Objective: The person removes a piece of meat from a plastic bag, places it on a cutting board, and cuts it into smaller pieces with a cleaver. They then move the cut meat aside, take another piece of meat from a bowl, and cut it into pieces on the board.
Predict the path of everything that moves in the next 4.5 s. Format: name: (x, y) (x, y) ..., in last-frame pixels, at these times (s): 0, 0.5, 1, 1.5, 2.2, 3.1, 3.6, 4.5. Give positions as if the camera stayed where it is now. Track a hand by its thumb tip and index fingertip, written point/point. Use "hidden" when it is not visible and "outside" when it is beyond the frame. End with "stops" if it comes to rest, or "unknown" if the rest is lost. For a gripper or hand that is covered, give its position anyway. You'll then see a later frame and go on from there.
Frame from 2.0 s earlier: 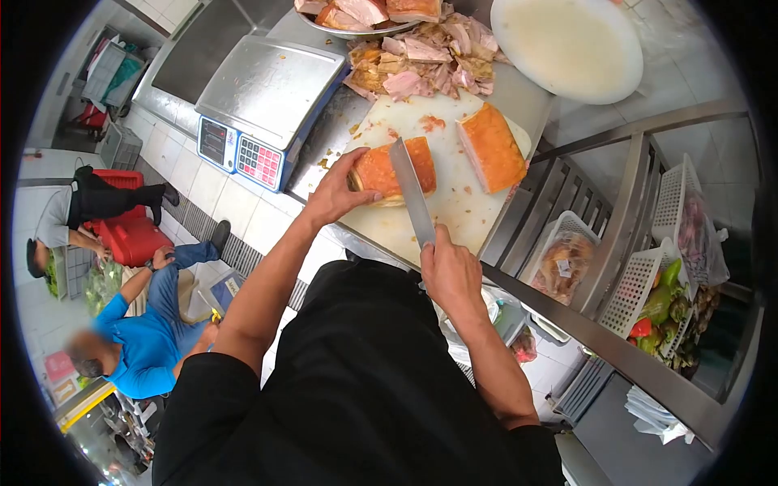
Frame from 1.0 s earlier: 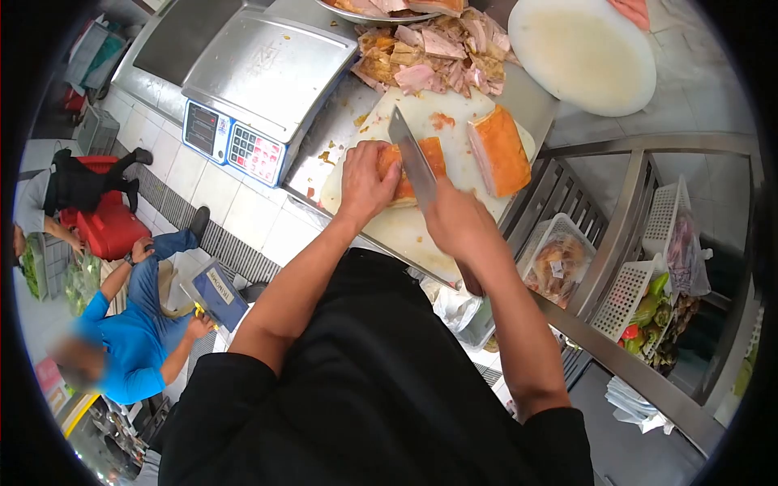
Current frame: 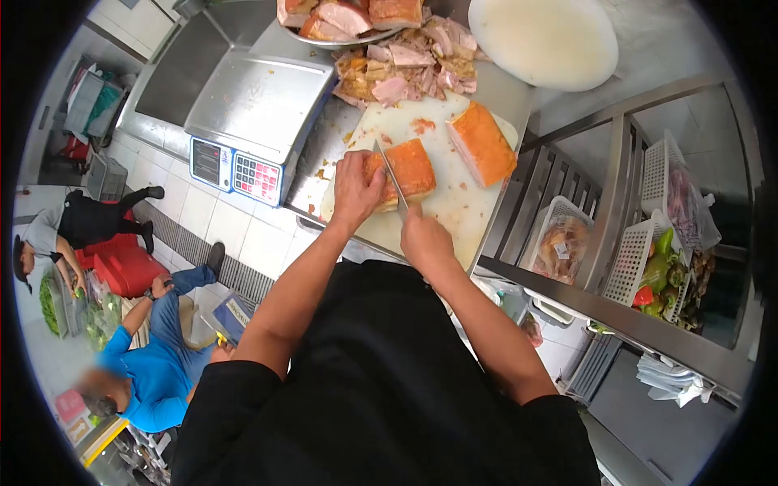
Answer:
steel cleaver: (394, 182) (459, 216) (437, 231) (425, 217) (393, 176) (468, 246) (467, 256) (437, 233)
roast pork belly block with orange skin: (389, 177) (365, 194) (381, 201) (385, 194) (386, 197) (256, 111) (256, 111) (373, 201)
small pink pork trimming: hidden hidden hidden hidden hidden (403, 198) (374, 93) hidden
left hand: (380, 168)/(369, 151) (352, 188)/(342, 181) (381, 221)/(374, 176) (392, 210)/(380, 171) (391, 213)/(383, 174) (341, 118)/(327, 89) (387, 112)/(375, 80) (370, 180)/(356, 164)
right hand: (412, 217)/(415, 211) (468, 248)/(477, 247) (457, 263)/(460, 256) (451, 255)/(453, 250) (420, 215)/(418, 208) (469, 282)/(476, 277) (470, 287)/(475, 285) (452, 271)/(459, 266)

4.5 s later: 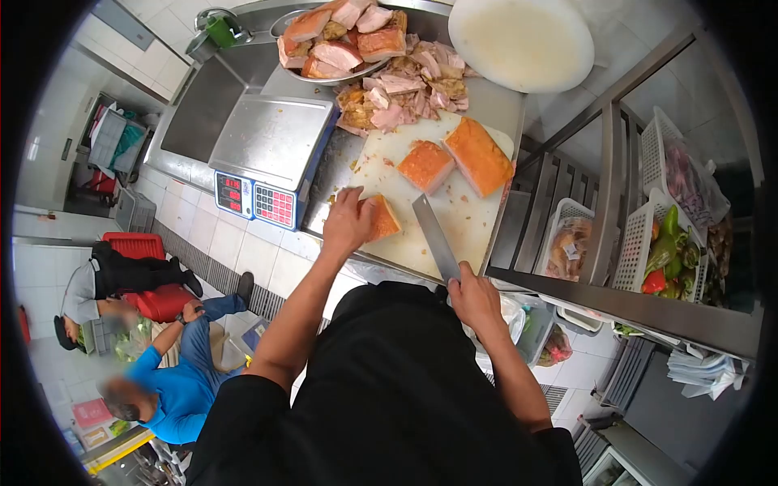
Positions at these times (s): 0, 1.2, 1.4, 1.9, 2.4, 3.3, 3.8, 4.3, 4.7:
steel cleaver: (438, 243) (391, 197) (403, 222) (427, 245) (481, 249) (483, 262) (461, 254) (441, 242) (422, 236)
roast pork belly block with orange skin: (378, 219) (387, 221) (387, 224) (374, 223) (326, 159) (280, 146) (293, 153) (386, 220) (388, 222)
pork slice with browned underside: hidden hidden hidden (418, 205) (418, 205) (382, 184) (387, 154) (391, 125) (391, 125)
left hand: (372, 200)/(360, 187) (386, 216)/(385, 197) (384, 214)/(382, 197) (374, 219)/(367, 197) (328, 173)/(320, 139) (379, 190)/(378, 184) (298, 149)/(283, 122) (381, 211)/(376, 191) (390, 217)/(392, 201)
right hand: (454, 277)/(462, 273) (418, 241)/(418, 232) (423, 249)/(423, 240) (455, 277)/(455, 272) (482, 280)/(486, 277) (483, 294)/(486, 292) (470, 286)/(477, 277) (459, 281)/(465, 276) (443, 274)/(449, 273)

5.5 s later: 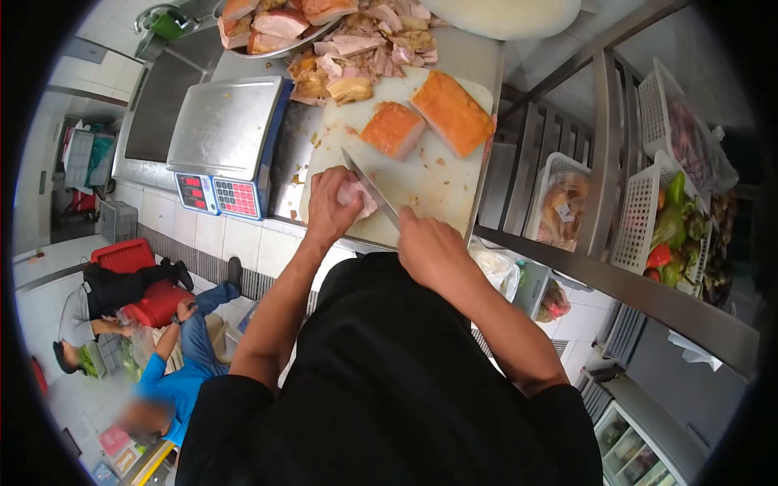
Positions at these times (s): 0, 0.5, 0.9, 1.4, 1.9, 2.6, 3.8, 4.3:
steel cleaver: (373, 192) (358, 179) (357, 175) (455, 180) (463, 213) stops
roast pork belly block with orange skin: (357, 198) (356, 197) (357, 198) (343, 185) (216, 139) (216, 139) outside outside
thin pink pork slice: hidden hidden hidden (384, 180) (384, 180) (326, 164) hidden hidden
left hand: (358, 193)/(354, 177) (356, 192)/(351, 175) (359, 192)/(352, 174) (354, 199)/(335, 168) (289, 132)/(286, 115) (339, 174)/(330, 160) outside outside
right hand: (413, 232)/(414, 224) (400, 222)/(398, 210) (393, 212)/(394, 205) (455, 221)/(465, 212) (470, 246)/(478, 239) (468, 241)/(475, 234) (466, 243)/(480, 240) (466, 242)/(482, 235)

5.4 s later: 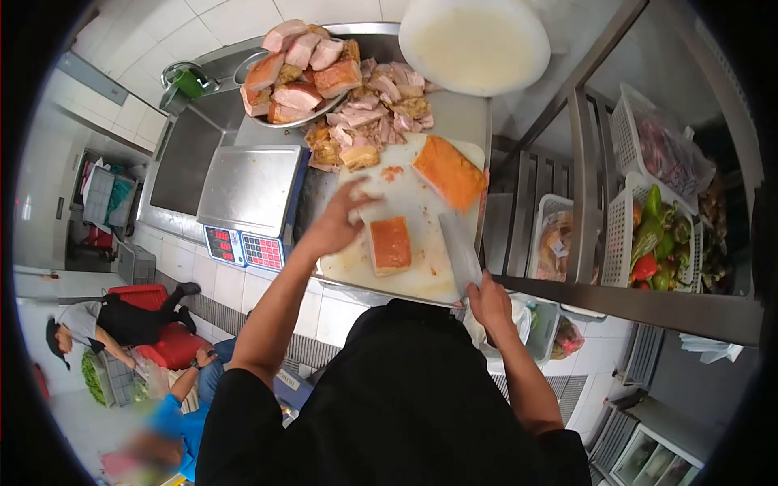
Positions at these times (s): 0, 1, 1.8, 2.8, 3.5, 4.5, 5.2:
steel cleaver: (461, 256) (416, 244) (413, 240) (425, 267) (438, 258) (393, 236) (424, 243)
roast pork belly block with orange skin: (389, 244) (395, 249) (394, 250) (400, 255) (383, 252) (387, 251) (366, 255)
long pink fatty pork slice: hidden hidden hidden (416, 234) (439, 220) stops
left hand: (361, 218)/(381, 199) (394, 235)/(389, 219) (391, 236)/(387, 219) (392, 236)/(390, 221) (382, 253)/(362, 237) (392, 258)/(389, 236) (349, 273)/(361, 249)
right hand: (471, 281)/(484, 270) (438, 279)/(443, 271) (443, 268)/(443, 260) (455, 301)/(456, 296) (458, 290)/(464, 281) (420, 269)/(419, 261) (444, 276)/(451, 266)

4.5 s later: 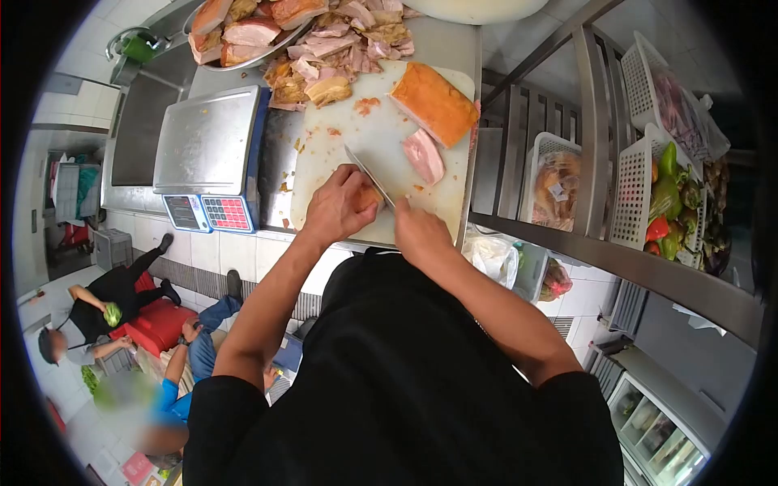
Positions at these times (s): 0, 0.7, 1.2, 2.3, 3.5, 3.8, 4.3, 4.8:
steel cleaver: (372, 179) (410, 186) (372, 212) (347, 187) (503, 193) (499, 198) (495, 196) (496, 202)
roast pork belly block with orange skin: (366, 197) (343, 202) (344, 205) (346, 202) (198, 163) stops
long pink fatty pork slice: (423, 157) (423, 157) (423, 157) (423, 157) (423, 157) (433, 156) (406, 178) (295, 49)
wide pink pork slice: hidden hidden hidden hidden (388, 145) (386, 142) (387, 161) (293, 47)
left hand: (373, 204)/(367, 179) (324, 226)/(336, 197) (343, 201)/(335, 179) (348, 195)/(334, 175) (356, 156)/(338, 114) (426, 167)/(412, 129) (401, 167)/(401, 149) (326, 66)/(319, 37)
right hand: (406, 216)/(405, 206) (437, 225)/(444, 213) (407, 252)/(416, 244) (385, 224)/(385, 216) (498, 232)/(500, 229) (494, 237)/(498, 232) stops

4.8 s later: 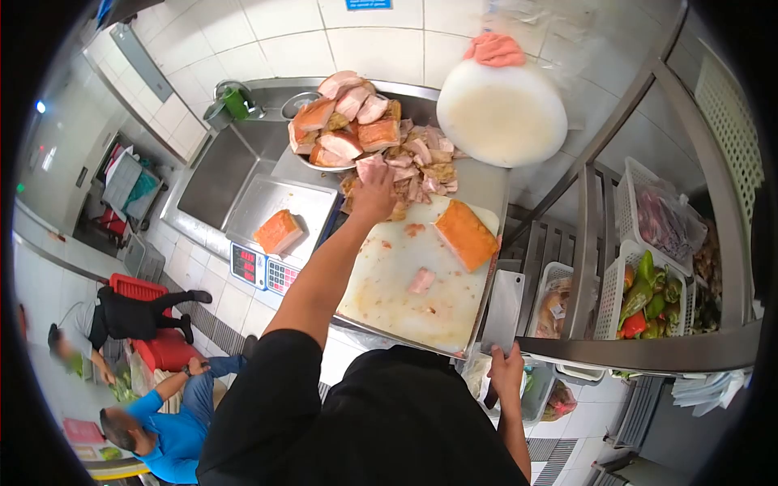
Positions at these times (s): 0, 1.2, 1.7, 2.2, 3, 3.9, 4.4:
steel cleaver: (502, 316) (466, 315) (471, 322) (448, 319) (408, 278) (424, 318) (465, 289)
roast pork belly block with orange skin: (278, 232) (278, 232) (292, 234) (395, 303) (407, 300) (399, 301) (262, 233)
wide pink pork slice: (370, 168) (375, 228) stops
left hand: (391, 190)/(390, 166) (380, 264)/(375, 249) (293, 234)/(288, 211) (388, 286)/(386, 268) (408, 295)/(406, 288) (396, 313)/(401, 288) (353, 261)/(372, 239)
right hand: (494, 342)/(500, 339) (469, 344)/(475, 341) (473, 351)/(479, 345) (463, 352)/(469, 348) (426, 308)/(430, 301) (444, 349)/(446, 343) (469, 323)/(475, 319)

